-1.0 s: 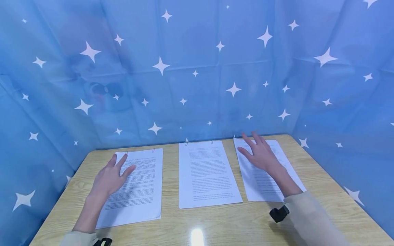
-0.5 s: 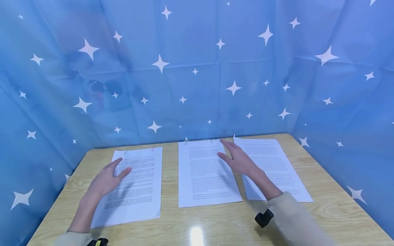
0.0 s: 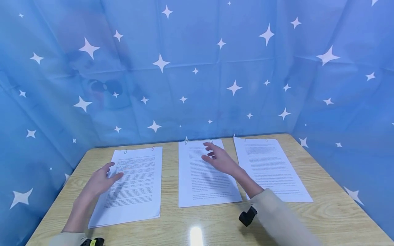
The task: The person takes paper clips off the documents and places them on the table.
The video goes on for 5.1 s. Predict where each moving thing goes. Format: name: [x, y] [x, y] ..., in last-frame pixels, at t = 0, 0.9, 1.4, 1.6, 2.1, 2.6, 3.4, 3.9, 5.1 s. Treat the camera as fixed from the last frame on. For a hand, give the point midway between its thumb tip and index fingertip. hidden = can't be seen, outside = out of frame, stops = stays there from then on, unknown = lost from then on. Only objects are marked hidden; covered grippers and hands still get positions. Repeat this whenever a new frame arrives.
stack of printed white pages: [132, 184] [132, 184] [133, 184] [133, 186] [135, 188] [135, 185] [144, 182] [162, 178] [200, 181]
green paper clip: [126, 152] [126, 152] [125, 152] [125, 154] [127, 155] [126, 151] [134, 142] [147, 134] [178, 134]
pink paper clip: [153, 149] [153, 149] [153, 148] [153, 149] [154, 151] [153, 144] [165, 140] [180, 132] [215, 131]
left hand: [122, 169] [110, 179] [111, 182] [110, 183] [113, 184] [113, 183] [123, 177] [139, 173] [175, 166]
right hand: [207, 150] [176, 169] [170, 168] [170, 169] [164, 171] [167, 170] [175, 166] [192, 162] [234, 170]

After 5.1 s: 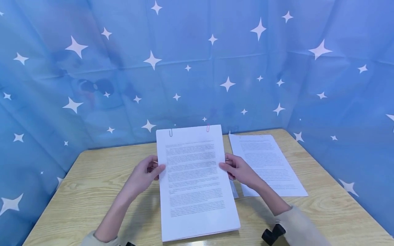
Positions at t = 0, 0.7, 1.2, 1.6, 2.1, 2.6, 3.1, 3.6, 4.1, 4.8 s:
stack of printed white pages: [195, 180] [201, 185] [204, 186] [206, 186] [212, 184] [215, 179] [217, 180] stops
green paper clip: [171, 133] [173, 143] [174, 147] [175, 146] [166, 151] [157, 155] [155, 170] [160, 182] [162, 188] [166, 196]
pink paper clip: [208, 128] [211, 135] [212, 137] [214, 137] [223, 134] [228, 131] stops
left hand: [168, 165] [176, 139] [178, 143] [177, 142] [166, 138] [162, 151] [161, 166] [164, 178] [167, 188] [169, 193]
right hand: [229, 167] [230, 171] [232, 173] [233, 172] [242, 172] [243, 167] stops

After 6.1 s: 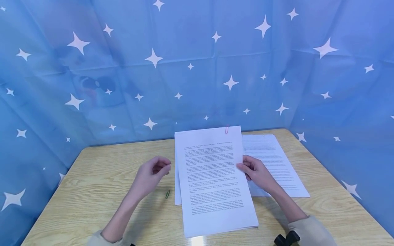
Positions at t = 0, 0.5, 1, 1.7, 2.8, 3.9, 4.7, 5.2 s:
stack of printed white pages: [214, 178] [212, 180] [211, 182] [210, 185] [211, 187] [214, 182] stops
pink paper clip: [227, 130] [225, 132] [222, 133] [220, 136] [220, 139] hidden [176, 167] [169, 175]
left hand: [174, 167] [187, 156] [197, 145] [218, 137] [225, 136] [200, 147] [181, 163] [172, 174]

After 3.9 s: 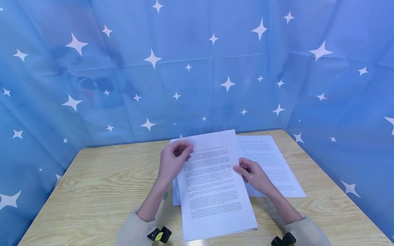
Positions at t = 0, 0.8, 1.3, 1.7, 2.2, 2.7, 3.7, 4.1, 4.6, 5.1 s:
stack of printed white pages: [211, 182] [211, 182] [211, 182] [211, 182] [211, 182] [211, 182] [211, 182] [211, 181] [207, 177] [192, 174]
pink paper clip: hidden [174, 167] [167, 175] [161, 181] hidden hidden [156, 196] stops
left hand: [197, 148] [179, 163] [169, 174] [165, 182] [159, 191] [160, 193] [169, 175] [179, 175] [180, 176] [166, 172]
right hand: [241, 170] [241, 170] [240, 170] [240, 170] [240, 170] [239, 170] [240, 170] [238, 168] [236, 166] [224, 161]

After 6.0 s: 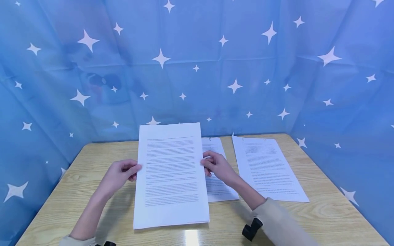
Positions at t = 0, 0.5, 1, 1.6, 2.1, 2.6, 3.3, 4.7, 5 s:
stack of printed white pages: [171, 173] [155, 173] [145, 172] [132, 171] [125, 173] [122, 177] stops
left hand: [145, 168] [132, 167] [123, 165] [109, 163] [102, 165] [99, 167] [96, 168] [125, 163] [136, 165]
right hand: [205, 161] [190, 164] [180, 164] [167, 161] [159, 165] [155, 168] [154, 167] [176, 159] [186, 158]

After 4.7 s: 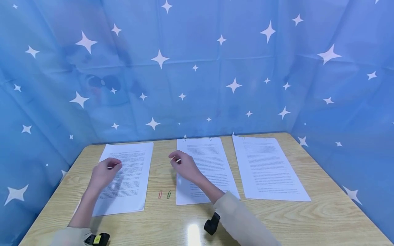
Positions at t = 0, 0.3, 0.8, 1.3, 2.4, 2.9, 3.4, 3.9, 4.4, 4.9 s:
left hand: [125, 165] [136, 166] [152, 168] [167, 170] [180, 172] [180, 173] [182, 173] [185, 167] [185, 165] [182, 167]
right hand: [176, 160] [186, 159] [207, 158] [225, 158] [233, 160] [232, 159] [231, 158] [236, 154] [236, 154] [234, 158]

